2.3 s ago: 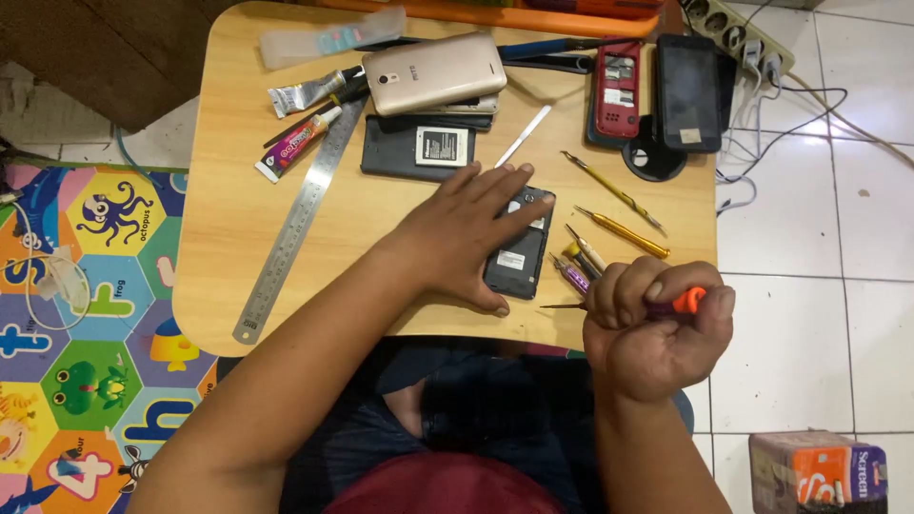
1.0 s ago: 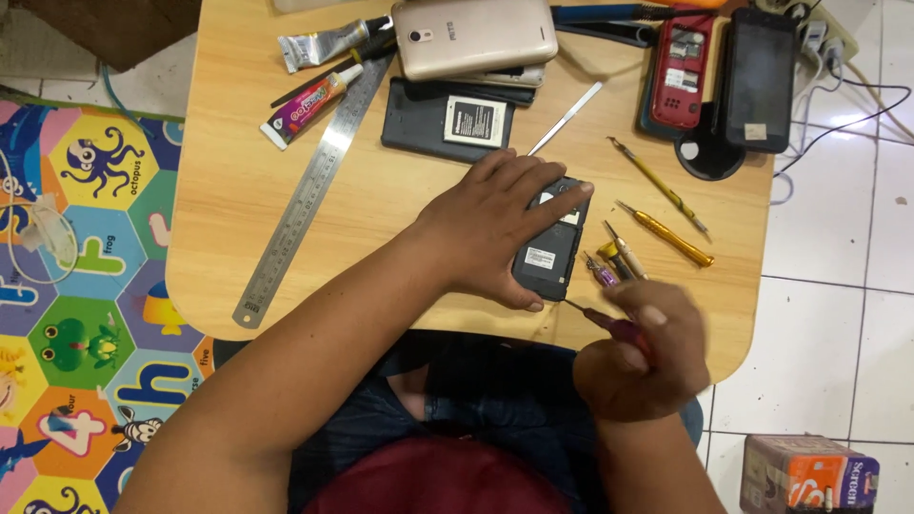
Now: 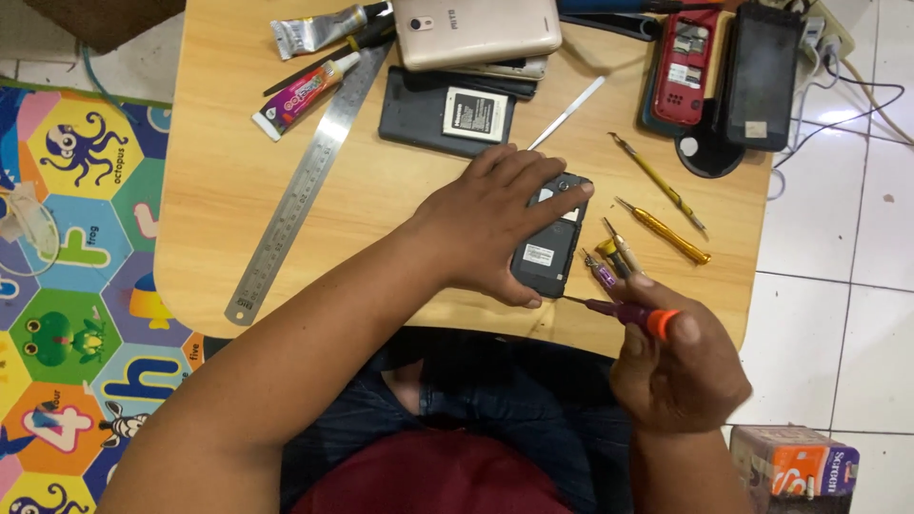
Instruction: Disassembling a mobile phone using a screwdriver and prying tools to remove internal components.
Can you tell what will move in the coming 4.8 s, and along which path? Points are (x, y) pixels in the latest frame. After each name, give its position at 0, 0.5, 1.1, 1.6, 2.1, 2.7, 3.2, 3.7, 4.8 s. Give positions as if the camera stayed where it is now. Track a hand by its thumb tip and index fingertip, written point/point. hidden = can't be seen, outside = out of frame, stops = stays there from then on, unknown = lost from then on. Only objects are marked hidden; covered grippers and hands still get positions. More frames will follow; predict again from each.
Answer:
purple screwdriver with orange cap: (621, 311) (617, 319) (635, 315) (634, 326) (636, 323) (644, 318) (643, 330) (692, 317) (673, 339)
right hand: (635, 317)/(681, 318) (615, 308)/(658, 317) (633, 315)/(688, 310) (632, 334)/(669, 334) (645, 326)/(685, 322) (633, 315)/(686, 318) (635, 336)/(683, 338) (668, 310)/(750, 335) (672, 339)/(756, 365)

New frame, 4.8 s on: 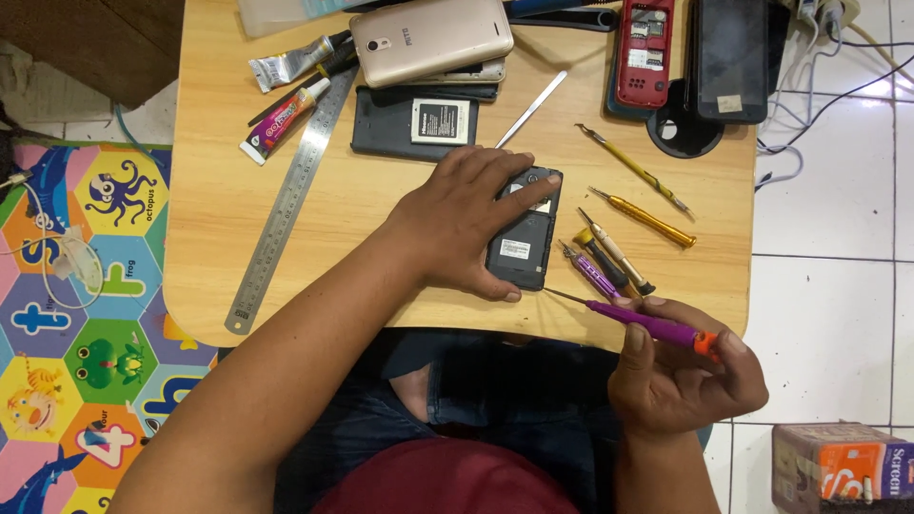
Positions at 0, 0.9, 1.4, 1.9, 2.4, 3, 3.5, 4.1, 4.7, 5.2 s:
black phone without back cover: (523, 230) (523, 230) (523, 230) (523, 230) (500, 264) (490, 280) (475, 273) (483, 280) (490, 299) (473, 292)
purple screwdriver with orange cap: (636, 318) (728, 308) (710, 286) (662, 271) (664, 269) (642, 262) (641, 248) stops
yellow-handled pry knife: (636, 171) (636, 171) (636, 171) (636, 171) (636, 171) (636, 171) (636, 171) (636, 171) (632, 162) (722, 267)
left hand: (507, 302)/(554, 181) (507, 298)/(556, 178) (510, 303)/(564, 183) (528, 319)/(571, 187) (490, 329)/(477, 218) (472, 317)/(500, 236) (460, 314)/(470, 223) (464, 306)/(472, 245) (477, 297)/(481, 275) (472, 323)/(458, 256)
right hand: (644, 322)/(723, 340) (751, 324)/(820, 359) (722, 314)/(761, 316) (664, 299)/(688, 304) (700, 303)/(702, 302) (670, 292)/(681, 280) (710, 254)/(710, 246) (677, 188)/(677, 182) (665, 172)/(671, 172) (714, 304)/(723, 251)

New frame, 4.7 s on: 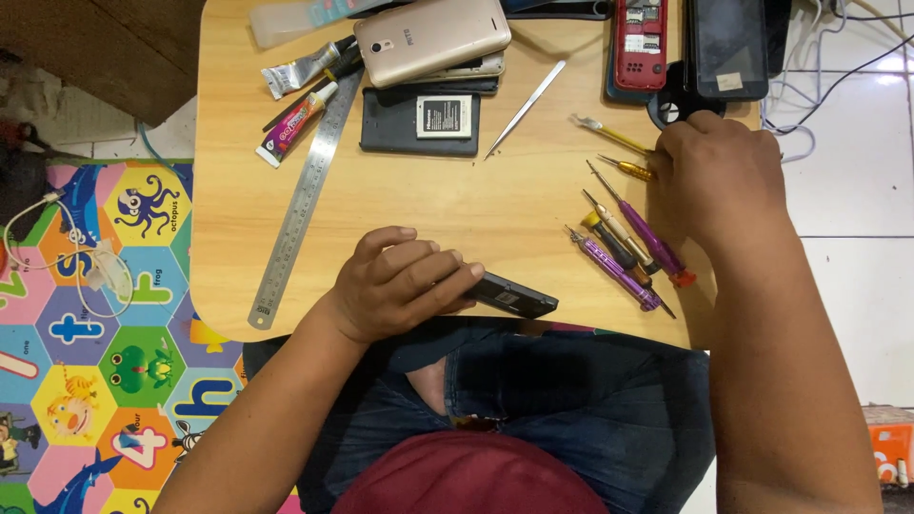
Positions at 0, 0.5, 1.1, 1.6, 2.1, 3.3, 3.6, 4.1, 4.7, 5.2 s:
black phone without back cover: (494, 288) (477, 282) (483, 262) (481, 271) (484, 272) (487, 272) (484, 274) (479, 284) (480, 260) (492, 301)
yellow-handled pry knife: (631, 146) (723, 238) (659, 346) (612, 363) (608, 345) (662, 218) (600, 170) (608, 177) (616, 186) (616, 186)
silver metal tweezers: (526, 109) (526, 109) (526, 109) (526, 109) (526, 109) (526, 109) (526, 109) (512, 107) (707, 317) (677, 336)
left hand: (480, 286)/(481, 263) (478, 313)/(458, 247) (439, 316)/(454, 232) (429, 313)/(451, 238) (429, 322)/(449, 235) (433, 312)/(449, 232) (436, 314)/(447, 236) (433, 320)/(439, 246) (430, 269)/(423, 259) (446, 305)/(434, 286)
right hand: (667, 153)/(673, 152) (718, 278)/(725, 224) (658, 366)/(676, 321) (621, 391)/(605, 354) (619, 364)/(602, 335) (673, 248)/(672, 220) (611, 150)/(600, 137) (556, 111)/(527, 91) (700, 315)/(722, 301) (664, 334)/(677, 322)

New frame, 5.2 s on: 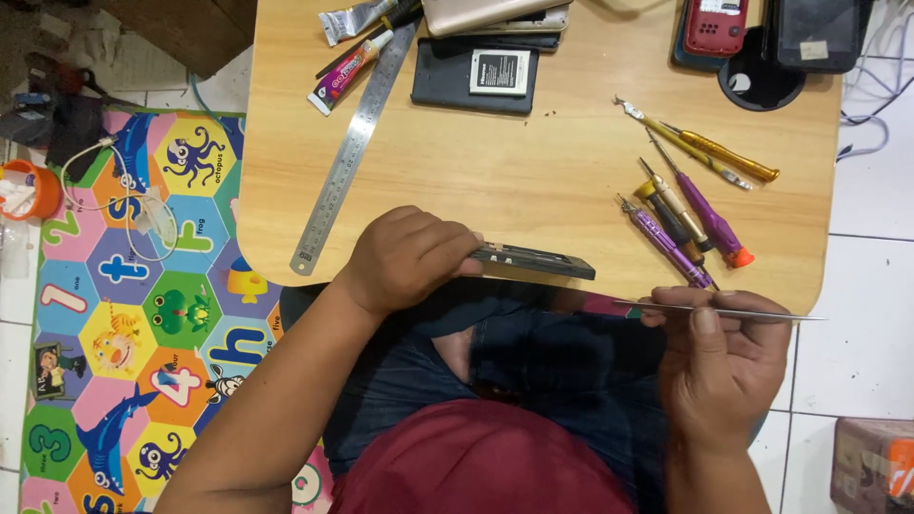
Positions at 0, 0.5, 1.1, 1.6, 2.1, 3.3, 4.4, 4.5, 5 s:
black phone without back cover: (528, 263) (523, 267) (516, 248) (520, 235) stops
silver metal tweezers: (721, 310) (668, 307) (618, 304) (609, 298) (584, 292) (569, 288) (576, 291) (568, 292) (585, 281)
left hand: (483, 261)/(475, 240) (472, 281)/(474, 261) (507, 289)/(534, 237) (519, 311)/(542, 196) (511, 308)/(545, 196) stops
right hand: (707, 308)/(722, 296) (653, 330)/(649, 284) (639, 336)/(623, 295) (619, 310)/(615, 286) (599, 307)/(587, 281) (597, 302)/(582, 280) (612, 315)/(591, 281) (601, 321)/(581, 282) (614, 288)/(600, 269)

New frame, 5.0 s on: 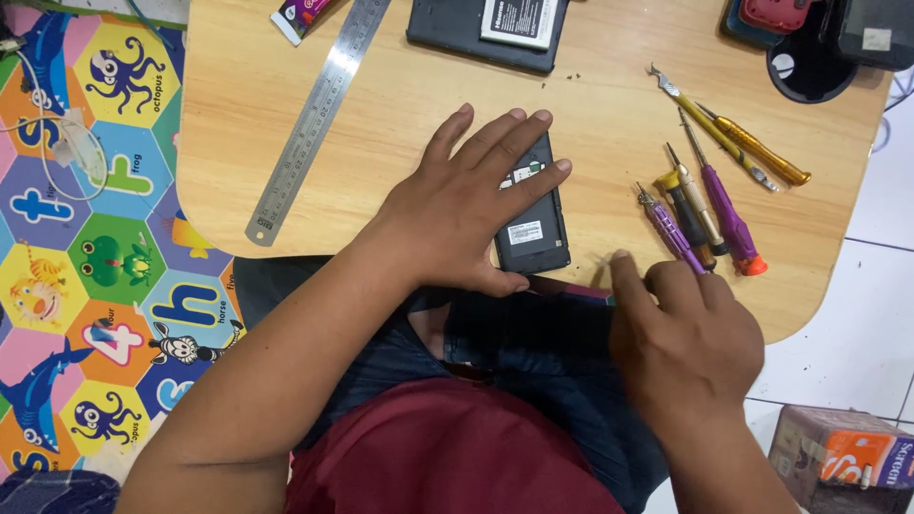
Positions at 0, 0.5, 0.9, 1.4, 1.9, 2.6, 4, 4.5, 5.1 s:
black phone without back cover: (528, 201) (528, 201) (528, 201) (528, 201) (534, 216) (530, 217) (559, 213) (553, 245) (556, 256)
silver metal tweezers: (608, 267) (592, 273) (614, 261) (626, 301) (602, 322) (596, 306) hidden (666, 272) (634, 301)
left hand: (510, 289)/(563, 162) (513, 288)/(567, 160) (511, 290)/(564, 160) (498, 297)/(564, 188) (490, 269)/(562, 198) (489, 231)/(545, 175) (522, 230)/(523, 200) (498, 211)/(532, 184) (509, 236)/(559, 155)
right hand: (633, 273)/(623, 251) (612, 300)/(599, 261) (640, 279)/(628, 247) (630, 321)/(628, 294) (603, 346)/(606, 327) (596, 319)/(591, 302) (613, 243)/(620, 229) (606, 278)/(622, 264) (600, 291)/(610, 278)

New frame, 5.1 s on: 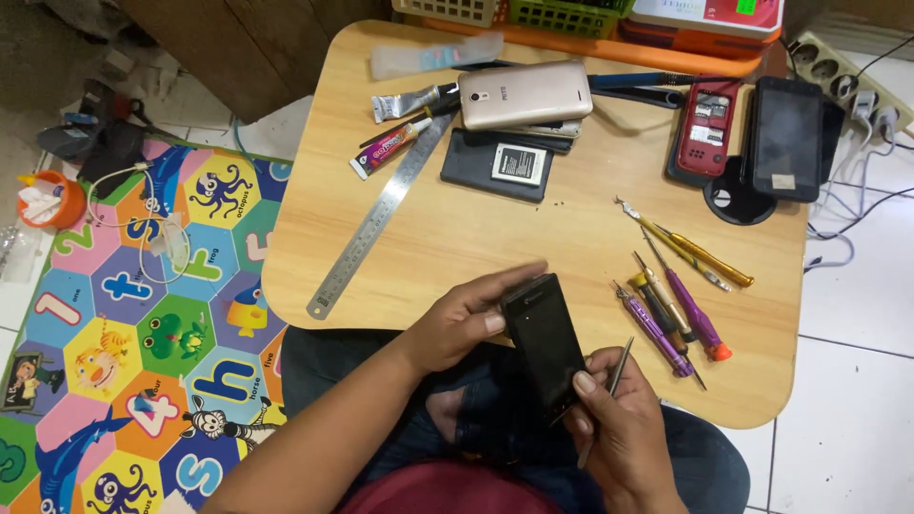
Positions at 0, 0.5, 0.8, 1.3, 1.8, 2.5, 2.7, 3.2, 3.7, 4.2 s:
black phone without back cover: (544, 347) (534, 349) (532, 349) (552, 354) (559, 354) (555, 339) (560, 335) (552, 334) (545, 332) (544, 311)
silver metal tweezers: (611, 388) (601, 388) (600, 393) (596, 396) (599, 389) (606, 379) (611, 383) (612, 376) (617, 359) (631, 380)
left hand: (504, 323)/(538, 270) (496, 317)/(532, 280) (492, 319)/(531, 282) (511, 314)/(521, 294) (511, 314)/(518, 292) (507, 303)/(513, 286) (509, 307)/(515, 296) (515, 323)/(524, 312) (505, 321)/(517, 307) (502, 311)/(505, 301)
right hand: (583, 379)/(591, 370) (569, 381)/(577, 372) (563, 385)/(577, 377) (581, 364)/(569, 352) (588, 355)/(567, 344) (618, 354)/(570, 339) (635, 344)/(580, 335) (631, 340)/(582, 334) (618, 343)/(580, 334) (648, 331)/(610, 308)

